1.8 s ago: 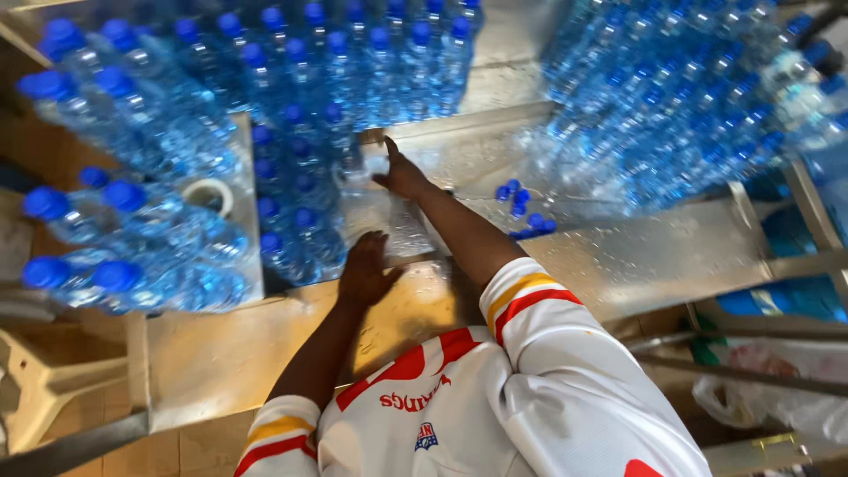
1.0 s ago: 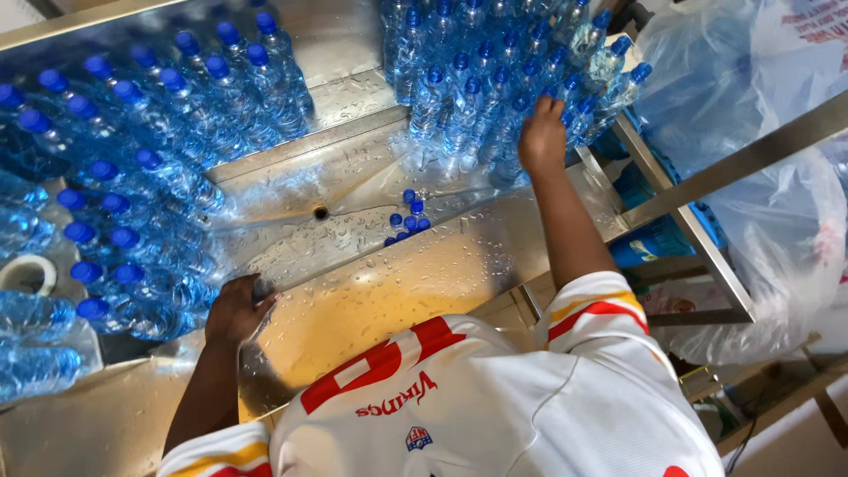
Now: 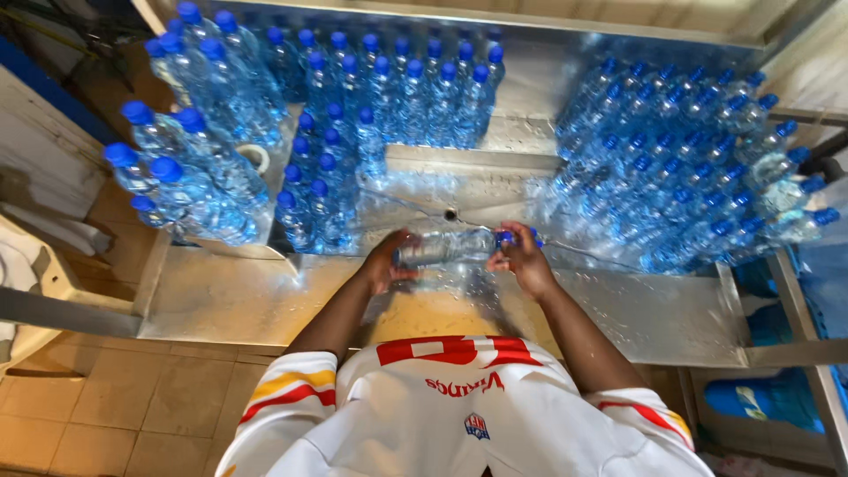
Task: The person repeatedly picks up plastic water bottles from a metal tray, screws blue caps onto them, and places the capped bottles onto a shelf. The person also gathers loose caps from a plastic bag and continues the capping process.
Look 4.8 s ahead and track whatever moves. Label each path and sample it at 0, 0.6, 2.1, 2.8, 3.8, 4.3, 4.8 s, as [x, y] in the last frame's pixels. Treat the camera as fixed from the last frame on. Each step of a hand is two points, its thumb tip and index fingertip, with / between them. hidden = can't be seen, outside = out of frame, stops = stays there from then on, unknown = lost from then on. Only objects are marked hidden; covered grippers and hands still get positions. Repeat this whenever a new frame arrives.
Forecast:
clear water bottle with blue cap: [450, 246] [430, 247] [400, 149] stops
clear water bottle with blue cap: hidden hidden hidden [699, 245] [463, 237] [436, 239] [421, 218]
left hand: [417, 229]/[420, 235] [386, 225]/[388, 240] [424, 272]/[409, 229] [427, 263]/[411, 229] [440, 227]/[435, 219] [400, 224]/[404, 222] [400, 238]/[400, 216]
right hand: [500, 242]/[499, 226] [467, 233]/[476, 244] [513, 219]/[523, 208] [711, 205]/[732, 203] [518, 218]/[491, 217] [476, 227]/[475, 231] [450, 195]/[453, 221]

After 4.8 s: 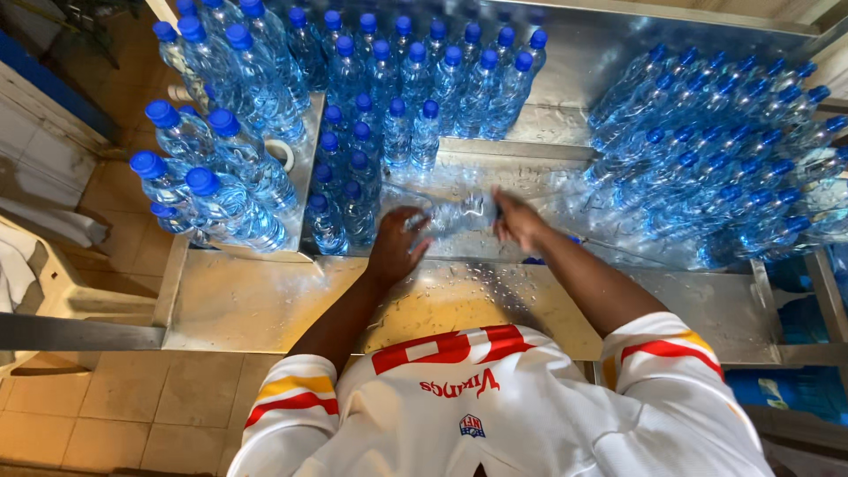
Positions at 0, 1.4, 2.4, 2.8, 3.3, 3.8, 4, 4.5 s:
clear water bottle with blue cap: [454, 216] [398, 163] stops
clear water bottle with blue cap: hidden [682, 227] [519, 246] [470, 258] [452, 250] [392, 200] stops
left hand: [438, 239]/[438, 216] [464, 218]/[440, 191] [477, 214]/[479, 220] [437, 237]/[431, 241] [425, 293]/[449, 289] [412, 224]/[415, 201] [413, 227]/[411, 205] [480, 244]/[472, 221]
right hand: [488, 191]/[489, 219] [702, 199]/[705, 198] [602, 237]/[576, 223] [525, 249]/[527, 250] [490, 214]/[489, 234] [375, 170]/[392, 149] [501, 202]/[506, 194] [603, 214]/[611, 210]

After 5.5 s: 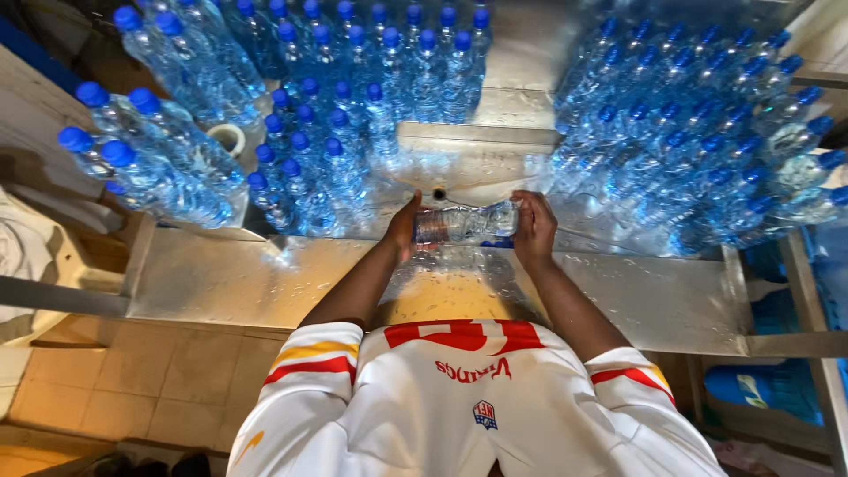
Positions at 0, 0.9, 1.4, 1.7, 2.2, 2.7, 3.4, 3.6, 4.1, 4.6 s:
clear water bottle with blue cap: [466, 221] [440, 233] [374, 155] stops
clear water bottle with blue cap: hidden hidden hidden hidden [574, 141] [547, 163] [442, 230] [442, 225] [452, 220] [412, 134]
left hand: [421, 190]/[446, 205] [409, 276]/[424, 269] [403, 186]/[409, 158] [399, 179]/[403, 146] [443, 239]/[438, 215] [443, 227]/[435, 211] [402, 207]/[405, 217] [399, 204]/[404, 204] [416, 227]/[428, 212] [423, 216]/[433, 189]
right hand: [522, 195]/[505, 197] [447, 190]/[455, 221] [341, 121]/[364, 99] [473, 186]/[486, 169] [584, 111]/[590, 111] [554, 137]/[568, 129] [484, 220]/[489, 219] [479, 204]/[476, 241] [473, 200]/[480, 223] [382, 98]/[393, 87]

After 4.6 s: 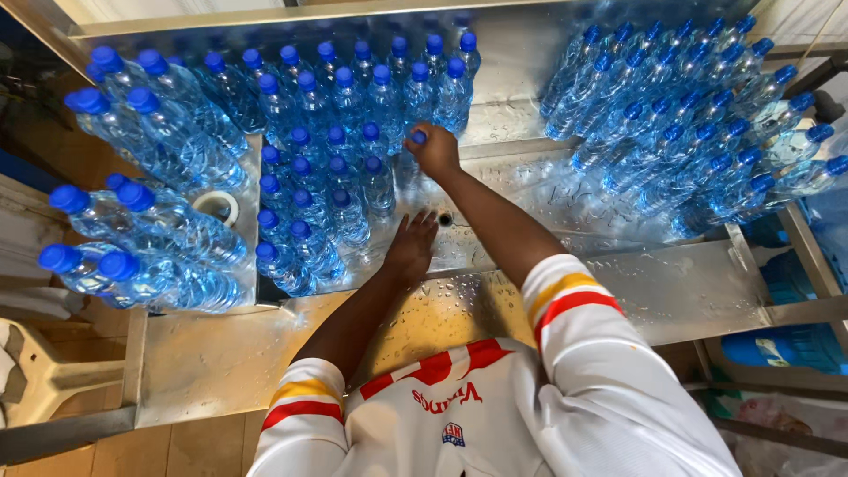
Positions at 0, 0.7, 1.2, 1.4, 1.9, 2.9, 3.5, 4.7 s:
clear water bottle with blue cap: hidden hidden [716, 207] [702, 209] [489, 261] [427, 291] [369, 248] [338, 265]
left hand: [442, 249]/[446, 219] [473, 258]/[466, 229] [479, 260]/[468, 235] [482, 264]/[469, 237] [438, 237]/[444, 247] [397, 343]/[401, 331] [386, 295]/[395, 287] [525, 276]/[521, 255]
right hand: [386, 139]/[395, 126] [508, 255]/[517, 235] [751, 179]/[780, 158] [735, 173]/[746, 159] [551, 244]/[545, 236] [440, 262]/[457, 282] [349, 235]/[358, 227] [649, 216]/[647, 209]

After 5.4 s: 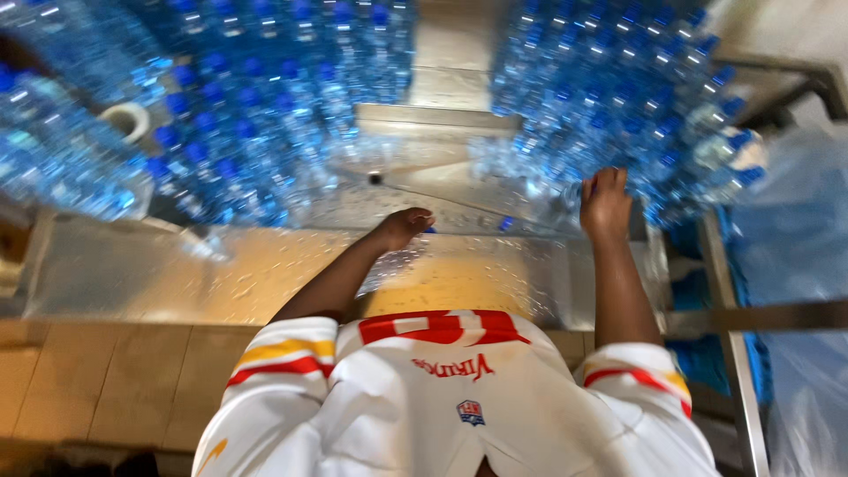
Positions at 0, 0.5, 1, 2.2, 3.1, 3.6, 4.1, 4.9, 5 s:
clear water bottle with blue cap: [572, 199] [403, 214] [363, 221] [297, 160] stops
clear water bottle with blue cap: hidden hidden hidden hidden [701, 201] [578, 227] [389, 215] [354, 212] [345, 212]
left hand: [440, 222]/[437, 214] [355, 193]/[358, 194] [310, 196]/[317, 198] [354, 211]/[343, 184] [439, 237]/[435, 210] [431, 215]/[434, 213] [361, 198]/[376, 216] [313, 201]/[307, 193] [297, 193]/[298, 193]
right hand: [582, 177]/[596, 179] [456, 188]/[441, 189] [407, 200]/[405, 216] [487, 203]/[500, 195] [733, 159]/[742, 160] [601, 192]/[614, 196] [424, 181]/[419, 191] [402, 190]/[401, 218] [399, 202]/[392, 202]

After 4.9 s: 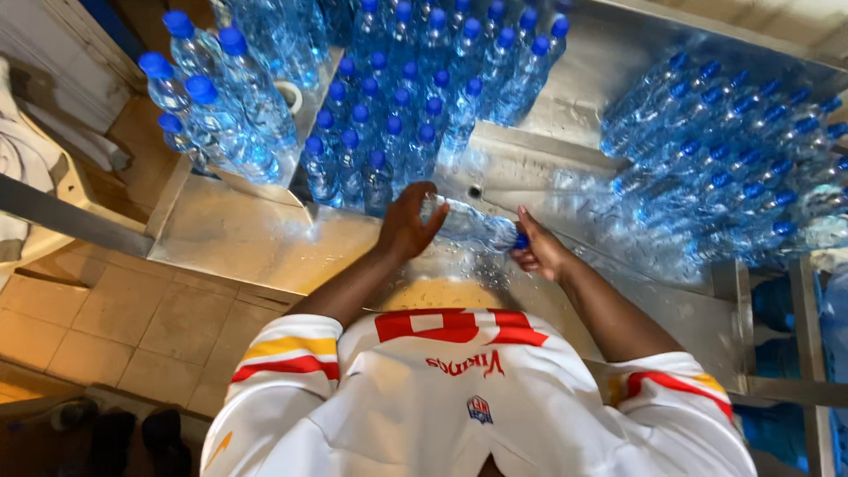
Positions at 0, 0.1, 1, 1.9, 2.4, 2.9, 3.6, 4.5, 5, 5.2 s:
clear water bottle with blue cap: [474, 228] [467, 227] [464, 222] [407, 193] stops
clear water bottle with blue cap: hidden hidden hidden hidden hidden [740, 242] [644, 253] [479, 246] [472, 235] [479, 204]
small blue bottle cap: hidden hidden hidden [519, 262] [516, 259] [565, 249] stops
left hand: [445, 211]/[432, 202] [430, 201]/[424, 201] [445, 241]/[436, 205] [443, 228]/[431, 209] [526, 266]/[528, 264] [533, 270]/[526, 260] [554, 241]/[543, 239] [436, 225]/[435, 232] [453, 240]/[447, 214] [460, 261]/[448, 211]
right hand: [524, 216]/[513, 242] [523, 226]/[509, 225] [512, 203]/[507, 229] [578, 254]/[595, 247] [510, 261]/[515, 259] [792, 215]/[784, 209] [684, 241]/[692, 237] [539, 228]/[526, 227] [513, 216]/[504, 236] [522, 170]/[519, 180]

